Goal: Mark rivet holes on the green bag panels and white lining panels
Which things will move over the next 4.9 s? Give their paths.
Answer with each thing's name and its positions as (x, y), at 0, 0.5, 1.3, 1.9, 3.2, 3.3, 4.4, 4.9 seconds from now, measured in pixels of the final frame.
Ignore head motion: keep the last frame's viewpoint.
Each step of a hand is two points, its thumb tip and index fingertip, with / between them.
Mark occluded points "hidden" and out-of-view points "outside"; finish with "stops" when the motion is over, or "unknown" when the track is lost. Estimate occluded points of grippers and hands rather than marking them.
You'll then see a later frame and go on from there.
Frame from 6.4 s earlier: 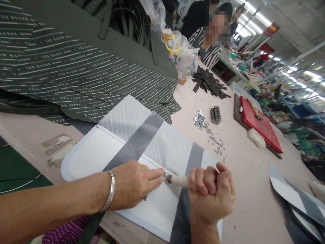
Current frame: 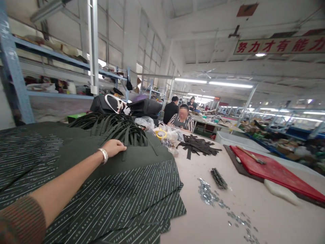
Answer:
green bag panel with white lining: (112, 180) (138, 171) hidden hidden hidden hidden hidden outside
left hand: (127, 147)/(123, 151) (130, 129)/(122, 134) outside outside outside outside unknown

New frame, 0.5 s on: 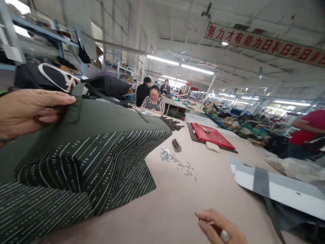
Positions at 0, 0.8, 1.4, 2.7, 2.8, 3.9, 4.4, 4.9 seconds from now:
green bag panel with white lining: (94, 146) outside outside outside outside hidden (133, 207) (150, 206)
bunch of metal snap fasteners: hidden (145, 214) hidden hidden hidden hidden hidden outside
left hand: (70, 102)/(59, 106) (154, 221)/(154, 215) (158, 228)/(156, 219) outside outside unknown

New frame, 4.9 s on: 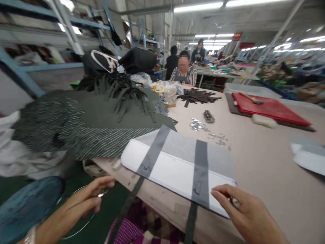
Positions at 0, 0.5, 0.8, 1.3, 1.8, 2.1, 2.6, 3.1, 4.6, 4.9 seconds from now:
white-handled hand tool: (235, 202) (169, 185) (170, 178) (180, 166) (187, 158) (190, 152) (181, 155) (179, 156) (192, 156) (191, 156)
bunch of metal snap fasteners: (103, 192) (139, 180) (143, 177) (148, 172) (155, 164) (163, 155) hidden hidden hidden hidden
left hand: (96, 195)/(111, 177) (136, 183)/(143, 157) (140, 182)/(149, 154) (146, 175)/(154, 153) (153, 171)/(166, 157) (168, 156)/(171, 154) (168, 161)/(172, 160) (169, 161)/(171, 160) (167, 161)/(173, 158) (167, 161)/(173, 158)
right hand: (210, 193)/(210, 199) (156, 181)/(148, 174) (153, 178)/(147, 177) (156, 173)/(149, 171) (174, 154)/(175, 163) (182, 150)/(180, 157) (176, 153)/(177, 159) (176, 154)/(177, 158) (203, 144)/(202, 143) (202, 143)/(202, 143)

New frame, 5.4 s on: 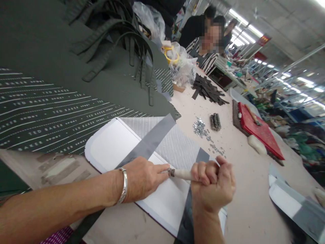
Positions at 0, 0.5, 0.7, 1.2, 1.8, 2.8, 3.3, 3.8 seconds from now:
green bag panel with white lining: (160, 168) (160, 168) (160, 168) (160, 168) (160, 168) (298, 190) outside outside
white-handled hand tool: (188, 176) (177, 171) (173, 167) (164, 156) (200, 198) hidden hidden hidden
bunch of metal snap fasteners: hidden hidden hidden hidden (156, 176) (194, 221) outside outside
left hand: (158, 180)/(167, 177) (158, 179)/(165, 177) (156, 178)/(161, 176) (158, 177)/(157, 179) (156, 179)/(157, 177) unknown
right hand: (227, 164)/(219, 160) (205, 162)/(194, 159) (184, 142)/(173, 145) (155, 132)/(150, 140) (174, 192)/(172, 195) unknown

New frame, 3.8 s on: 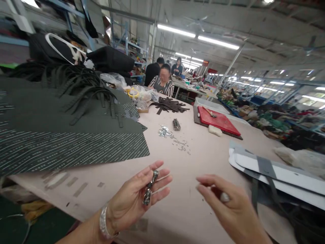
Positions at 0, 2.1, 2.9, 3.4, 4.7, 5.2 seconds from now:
green bag panel with white lining: (79, 136) (99, 168) (124, 211) (125, 213) hidden (131, 159)
white-handled hand tool: (224, 197) hidden (158, 199) (154, 203) (182, 202) (195, 203)
left hand: (155, 172)/(160, 163) (124, 137)/(121, 138) (138, 177)/(142, 174) (138, 183)/(138, 180) unknown

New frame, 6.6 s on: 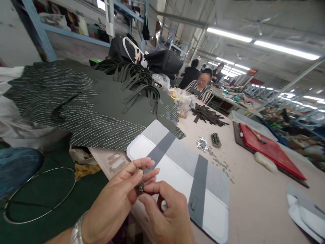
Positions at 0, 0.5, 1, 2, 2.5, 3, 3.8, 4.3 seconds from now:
green bag panel with white lining: (178, 171) (178, 171) (178, 171) (178, 171) (178, 171) (178, 171) (178, 171) (173, 163)
white-handled hand tool: (165, 205) (206, 191) (195, 172) (196, 175) (197, 173) (196, 168) (190, 167) hidden
bunch of metal snap fasteners: (140, 188) (162, 167) hidden hidden hidden hidden hidden hidden
left hand: (145, 169)/(149, 162) (171, 167)/(174, 166) (168, 173)/(175, 172) (172, 174)/(179, 169) (172, 174)/(177, 170) (172, 174)/(178, 169) (173, 175)/(178, 169) (173, 171)/(179, 168)
right hand: (146, 198)/(142, 195) (189, 174)/(189, 179) (184, 164)/(181, 166) (182, 165)/(179, 166) (182, 165)/(180, 165) (183, 164)/(179, 165) (185, 168)/(182, 169) unknown

